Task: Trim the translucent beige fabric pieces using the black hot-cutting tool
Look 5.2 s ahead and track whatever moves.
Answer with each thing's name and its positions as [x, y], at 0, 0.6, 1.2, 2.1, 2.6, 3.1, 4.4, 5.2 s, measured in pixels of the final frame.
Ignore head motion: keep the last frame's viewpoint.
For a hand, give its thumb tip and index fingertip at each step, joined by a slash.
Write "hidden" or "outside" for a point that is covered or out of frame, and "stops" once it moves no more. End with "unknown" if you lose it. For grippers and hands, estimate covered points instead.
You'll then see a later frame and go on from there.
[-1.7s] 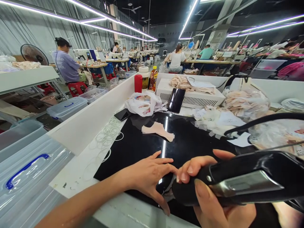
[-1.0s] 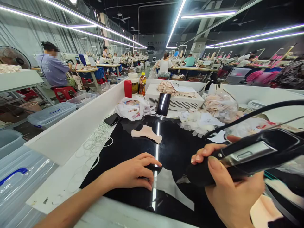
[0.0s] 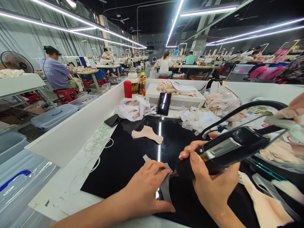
black hot-cutting tool: [222, 152] [227, 161] [225, 172] [231, 193] [251, 184] [256, 168] [252, 178] [246, 177]
translucent fabric piece: [164, 179] [165, 179] [165, 179] [166, 180] [171, 178] [175, 188] [172, 187] [171, 187]
left hand: [176, 219]/[171, 173] [178, 215]/[173, 173] [177, 214]/[173, 173] [178, 216]/[173, 172] [162, 179]/[166, 180] [168, 195]/[172, 191] [167, 196]/[172, 191] [169, 215]/[176, 195]
right hand: [188, 149]/[211, 137] [192, 155]/[213, 141] [194, 164]/[215, 148] [200, 181]/[223, 161] [219, 172]/[248, 152] [207, 162]/[232, 147] [202, 171]/[225, 153] [200, 171]/[221, 153]

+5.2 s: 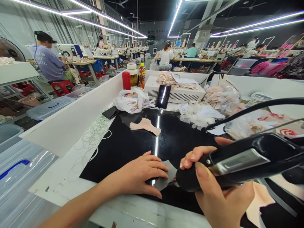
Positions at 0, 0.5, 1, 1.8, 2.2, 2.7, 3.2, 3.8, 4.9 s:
black hot-cutting tool: [240, 163] [228, 167] [225, 174] [222, 177] [228, 174] [258, 177] [261, 170] [275, 180] hidden
translucent fabric piece: [166, 175] [164, 176] [163, 179] [162, 179] [162, 179] [172, 179] [172, 178] [174, 180] [165, 172]
left hand: [164, 199]/[171, 182] [163, 204]/[171, 182] [162, 205]/[171, 183] [161, 206]/[171, 183] [161, 207]/[169, 185] [170, 206]/[174, 191] [169, 205]/[174, 192] [169, 204]/[174, 192] [162, 172]/[163, 167]
right hand: [196, 159]/[218, 142] [188, 165]/[208, 145] [187, 170]/[206, 148] [185, 174]/[205, 150] [187, 169]/[207, 149] [214, 165]/[242, 147] [212, 161]/[241, 146] [228, 164]/[261, 148] unknown

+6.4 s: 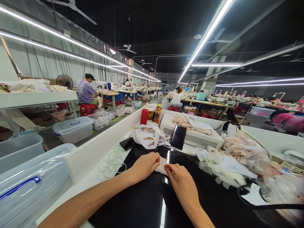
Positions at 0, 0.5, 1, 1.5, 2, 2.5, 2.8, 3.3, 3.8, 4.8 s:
left hand: [159, 164]/[158, 164] [161, 165]/[160, 163] [160, 163]/[159, 163] [158, 160]/[159, 161] outside outside outside outside outside outside
right hand: [167, 166]/[164, 170] [166, 164]/[165, 169] [167, 165]/[165, 168] outside outside outside outside outside unknown

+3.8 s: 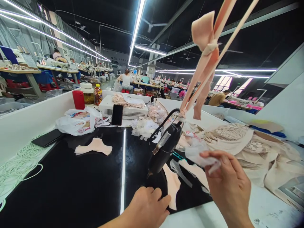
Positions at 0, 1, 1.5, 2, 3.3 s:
translucent fabric piece: [200, 157] [116, 205] [108, 200] [105, 202] [107, 194]
left hand: [165, 213]/[165, 203] [113, 192]/[110, 197] [105, 186]/[101, 189] [105, 184]/[103, 187] [104, 172]/[105, 171]

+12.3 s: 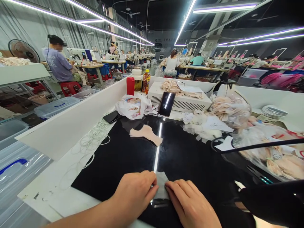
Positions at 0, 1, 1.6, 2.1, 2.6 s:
black hot-cutting tool: [275, 204] [275, 204] [275, 204] [237, 175] [224, 163]
translucent fabric piece: [161, 187] [163, 187] [177, 204] stops
left hand: [153, 185]/[152, 189] [161, 190]/[166, 187] [165, 197]/[169, 199] [167, 200]/[169, 200] [169, 200]/[169, 200]

